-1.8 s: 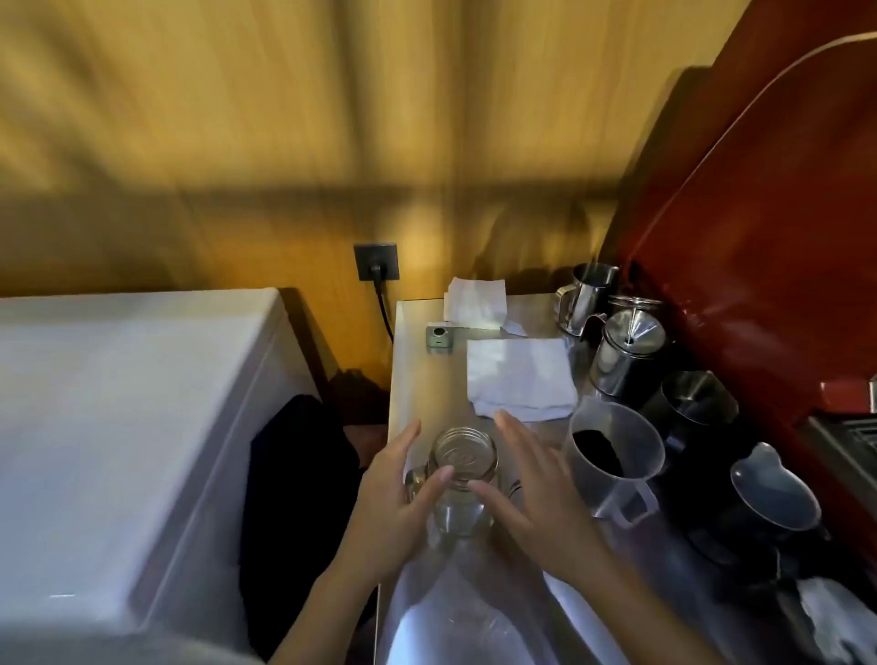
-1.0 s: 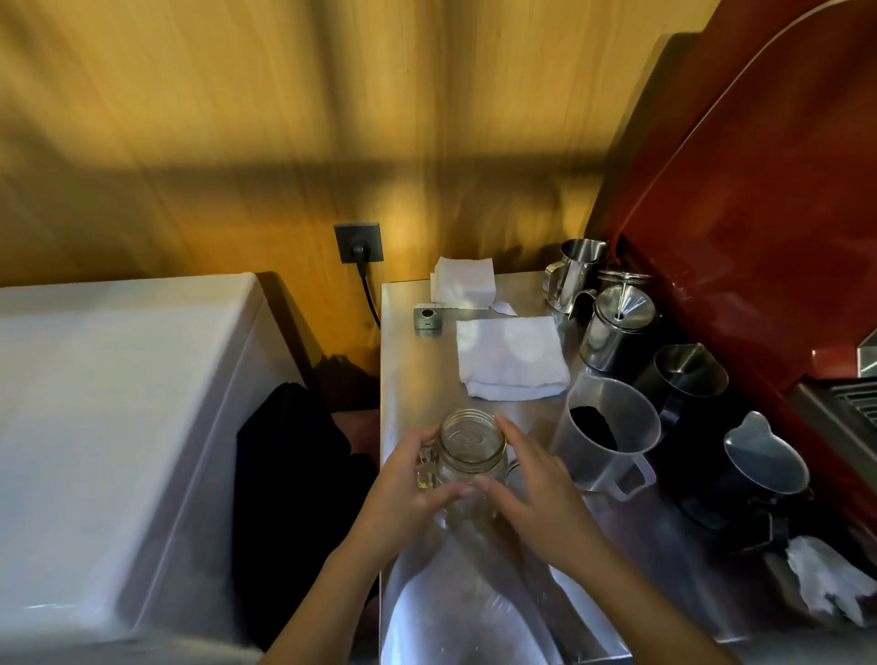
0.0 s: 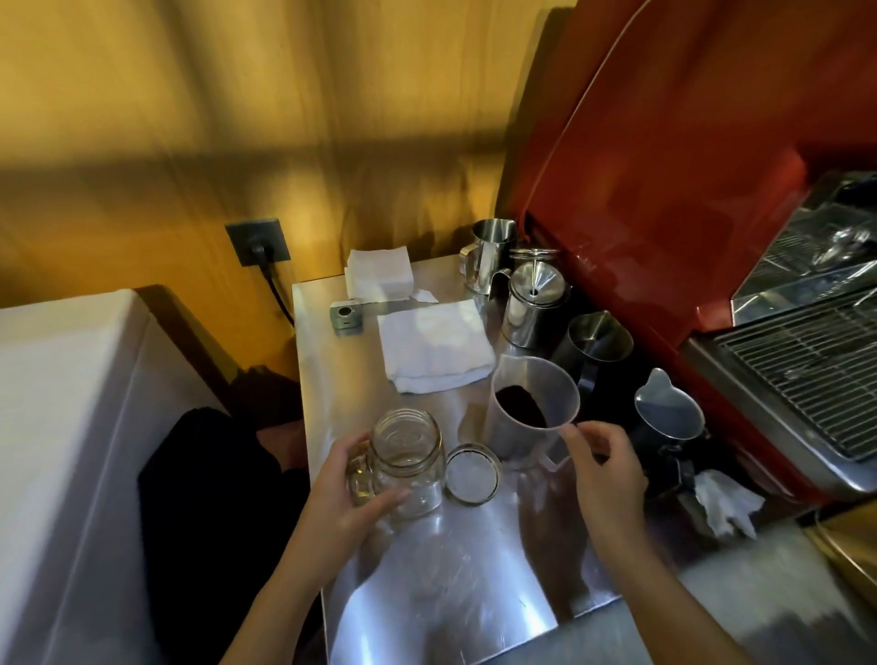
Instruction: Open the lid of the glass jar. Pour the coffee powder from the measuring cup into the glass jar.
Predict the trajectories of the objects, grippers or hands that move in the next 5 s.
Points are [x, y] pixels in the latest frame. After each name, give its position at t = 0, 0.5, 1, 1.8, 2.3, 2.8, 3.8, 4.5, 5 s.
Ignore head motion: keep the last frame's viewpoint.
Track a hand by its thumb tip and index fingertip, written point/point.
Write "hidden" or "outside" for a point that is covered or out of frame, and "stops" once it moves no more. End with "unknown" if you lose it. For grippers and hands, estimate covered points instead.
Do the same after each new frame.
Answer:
glass jar with handle: [408, 463] [407, 463] [407, 463] [394, 443] [380, 423] [384, 419] [397, 457] stops
clear plastic measuring cup: [529, 410] [525, 408] [531, 413] [490, 369] [467, 332] [445, 319] [418, 387] [399, 392] [395, 385]
left hand: [413, 496]/[381, 433] [405, 499]/[367, 438] [386, 475]/[379, 455] [383, 450]/[369, 469] [367, 413]/[352, 438] [363, 424]/[356, 442] [379, 468]/[364, 489] [382, 469]/[373, 487] [381, 470]/[374, 485]
right hand: [564, 428]/[570, 429] [558, 437]/[551, 439] [574, 381]/[567, 385] [505, 333]/[505, 318] [470, 283]/[466, 275] [429, 270]/[437, 279] [406, 356]/[418, 356] [387, 365]/[406, 367] [386, 355]/[405, 360]

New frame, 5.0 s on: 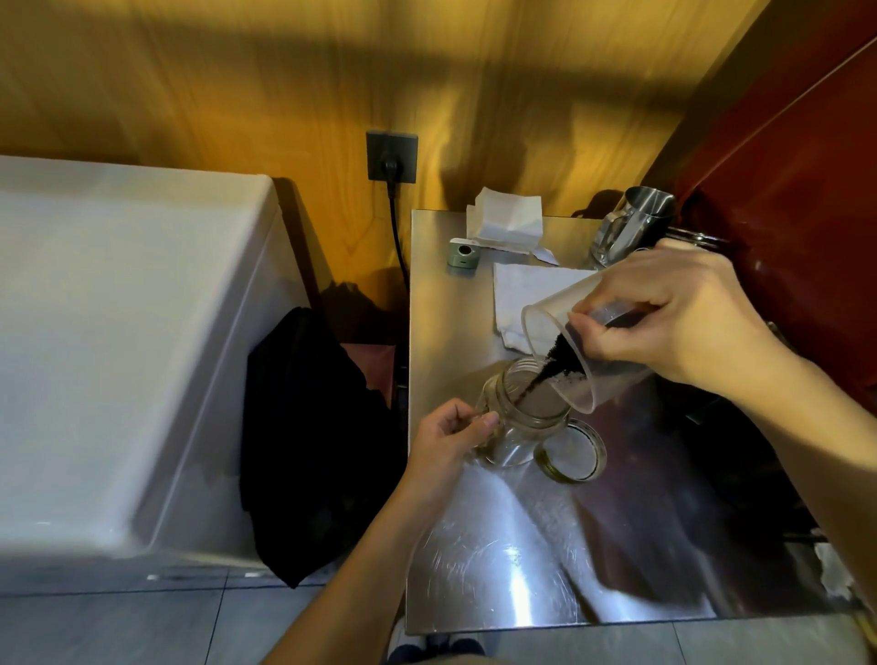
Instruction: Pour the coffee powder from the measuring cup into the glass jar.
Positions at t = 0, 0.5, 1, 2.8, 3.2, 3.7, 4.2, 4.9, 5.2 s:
clear plastic measuring cup: [592, 341] [588, 340] [584, 337] hidden hidden hidden [572, 339] [569, 334] [569, 333]

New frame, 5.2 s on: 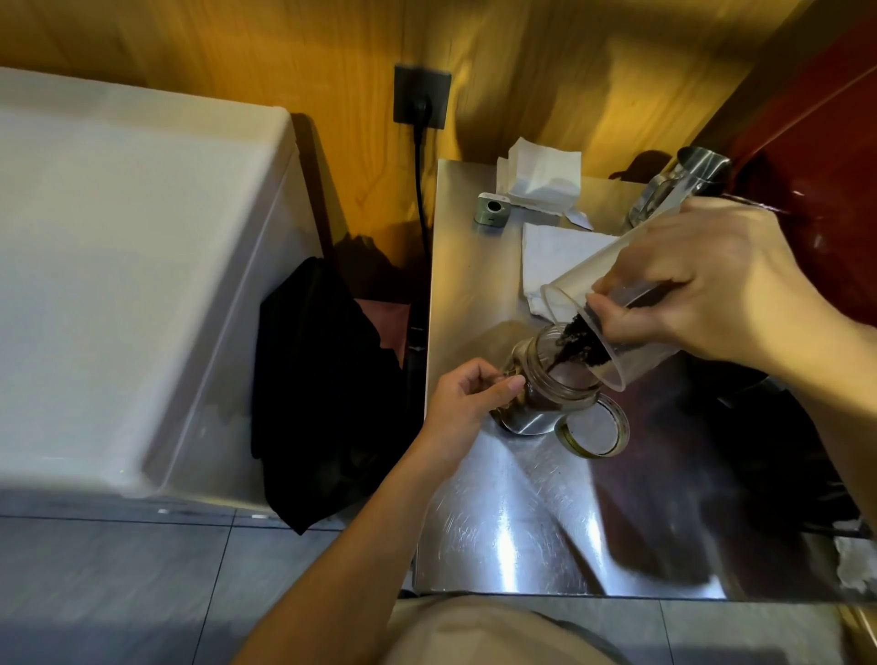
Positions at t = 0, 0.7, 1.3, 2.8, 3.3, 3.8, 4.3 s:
clear plastic measuring cup: [623, 300] [620, 295] [635, 282] [625, 292] [620, 288] [643, 292] [700, 361]
right hand: [585, 289]/[608, 295] [578, 288]/[602, 293] [595, 275]/[619, 278] [574, 307]/[609, 317] [571, 315]/[615, 331] [615, 297]/[629, 302] [793, 358]/[785, 393]

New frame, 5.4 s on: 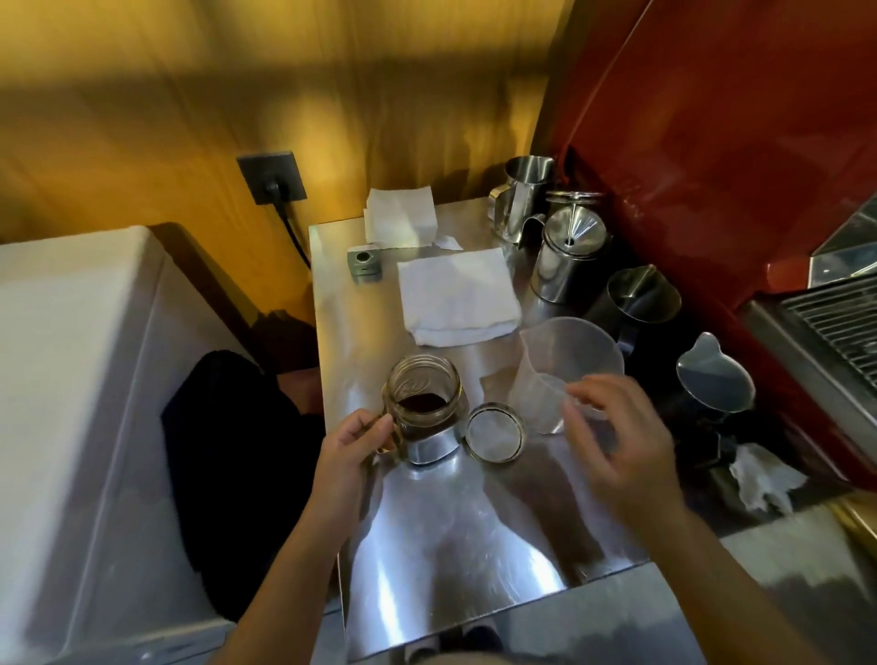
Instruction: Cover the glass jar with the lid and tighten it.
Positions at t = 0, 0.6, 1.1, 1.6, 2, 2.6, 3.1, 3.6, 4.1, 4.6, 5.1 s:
glass jar with handle: [425, 409] [420, 414] [419, 414] [418, 419] [407, 422] [414, 417] [408, 420] [413, 424] stops
gold metal jar lid: [493, 433] [495, 411] [497, 389] [422, 348] [417, 388] [418, 388] [415, 394] [410, 399] [416, 398] stops
left hand: [395, 422]/[391, 431] [389, 429]/[385, 445] [387, 426]/[384, 441] [388, 424]/[387, 438] [410, 458]/[359, 381] [441, 443]/[399, 378] [436, 452]/[394, 389] [432, 451]/[396, 381] [429, 457]/[404, 377] [429, 451]/[405, 374] [428, 459]/[412, 374]
right hand: [567, 399]/[563, 385] [468, 449]/[466, 388] [461, 403]/[474, 346] [400, 383]/[445, 342] [415, 427]/[424, 361] [407, 423]/[395, 347] [427, 424]/[382, 373] [421, 427]/[361, 379] [416, 446]/[379, 366] [402, 456]/[382, 356] [413, 447]/[393, 355]

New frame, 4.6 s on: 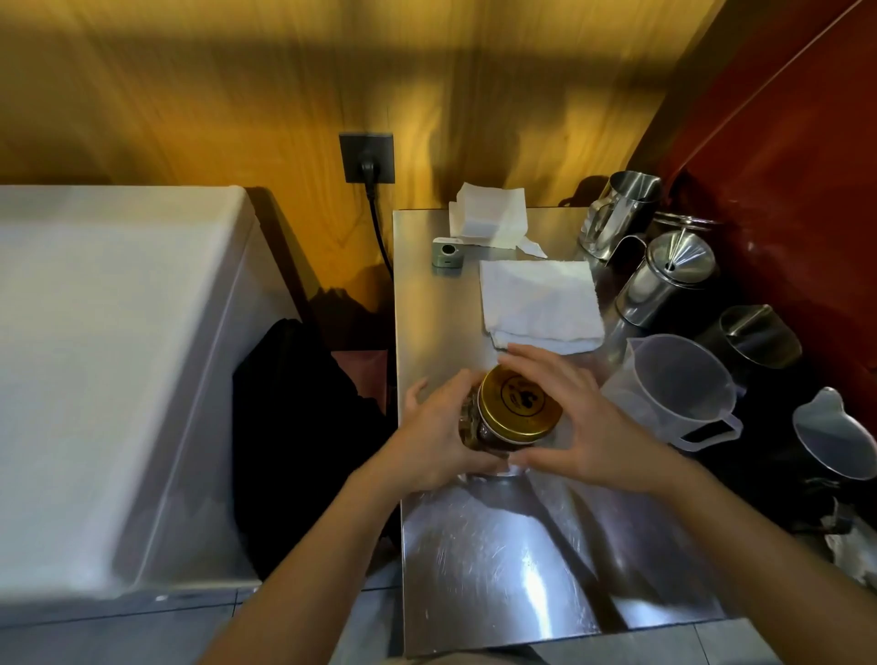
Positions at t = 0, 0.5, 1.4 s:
right hand: [500, 461]/[495, 354] [513, 454]/[504, 355] [514, 456]/[524, 367]

